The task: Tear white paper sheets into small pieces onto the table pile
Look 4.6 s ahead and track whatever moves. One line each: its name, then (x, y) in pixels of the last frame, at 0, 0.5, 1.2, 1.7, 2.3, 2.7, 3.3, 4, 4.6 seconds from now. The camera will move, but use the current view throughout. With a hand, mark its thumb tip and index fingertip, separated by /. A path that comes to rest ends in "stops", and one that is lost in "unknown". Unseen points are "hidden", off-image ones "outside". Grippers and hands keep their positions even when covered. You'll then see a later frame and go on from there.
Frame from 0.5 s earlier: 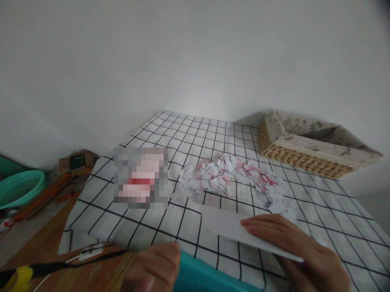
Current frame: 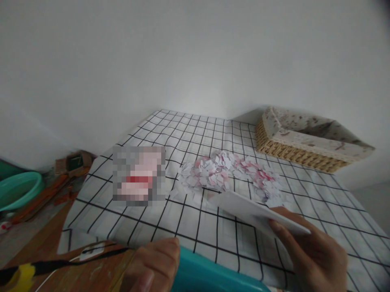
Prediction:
white plastic scraper card: (261, 215) (269, 211) (271, 213) (262, 215) (263, 212) (265, 216) (254, 216) (264, 214) (265, 210)
teal plastic bin: (213, 276) (215, 284) outside (218, 289) stops
right hand: (270, 222)/(266, 216) (279, 218)/(281, 211) (280, 217)/(279, 216) (277, 217)/(274, 221) (276, 216)/(272, 216) (277, 220)/(272, 223) (270, 223)/(266, 227) (279, 217)/(275, 225) (275, 215)/(273, 216)

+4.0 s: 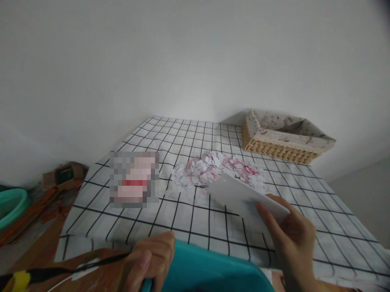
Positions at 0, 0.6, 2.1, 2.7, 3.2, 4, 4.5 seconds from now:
white plastic scraper card: (247, 202) (249, 199) (234, 204) (239, 209) (241, 204) (224, 205) (230, 207)
teal plastic bin: (210, 270) (210, 270) (211, 271) (210, 272) (210, 272) (211, 276) (211, 281)
left hand: (146, 249)/outside (144, 253)/outside (148, 251)/outside (149, 250)/outside (149, 253)/outside (150, 252)/outside (150, 257)/outside
right hand: (259, 203)/(256, 211) (257, 202)/(255, 203) (244, 211)/(239, 209) (251, 213)/(244, 216) (252, 208)/(249, 215) (233, 210)/(220, 206) (239, 208)/(228, 207)

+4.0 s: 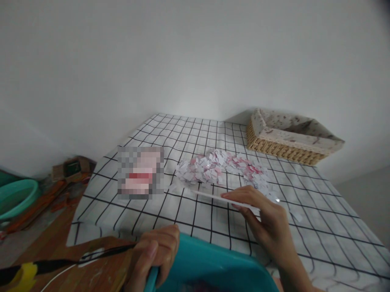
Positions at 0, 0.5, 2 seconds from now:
white plastic scraper card: (227, 200) (233, 203) (232, 232)
teal plastic bin: (213, 266) (212, 270) (200, 277)
left hand: (156, 240)/(158, 286) (155, 245)/(157, 291) (144, 250)/outside
right hand: (236, 206)/(223, 201) (241, 204)/(231, 203) (247, 231)/(234, 230)

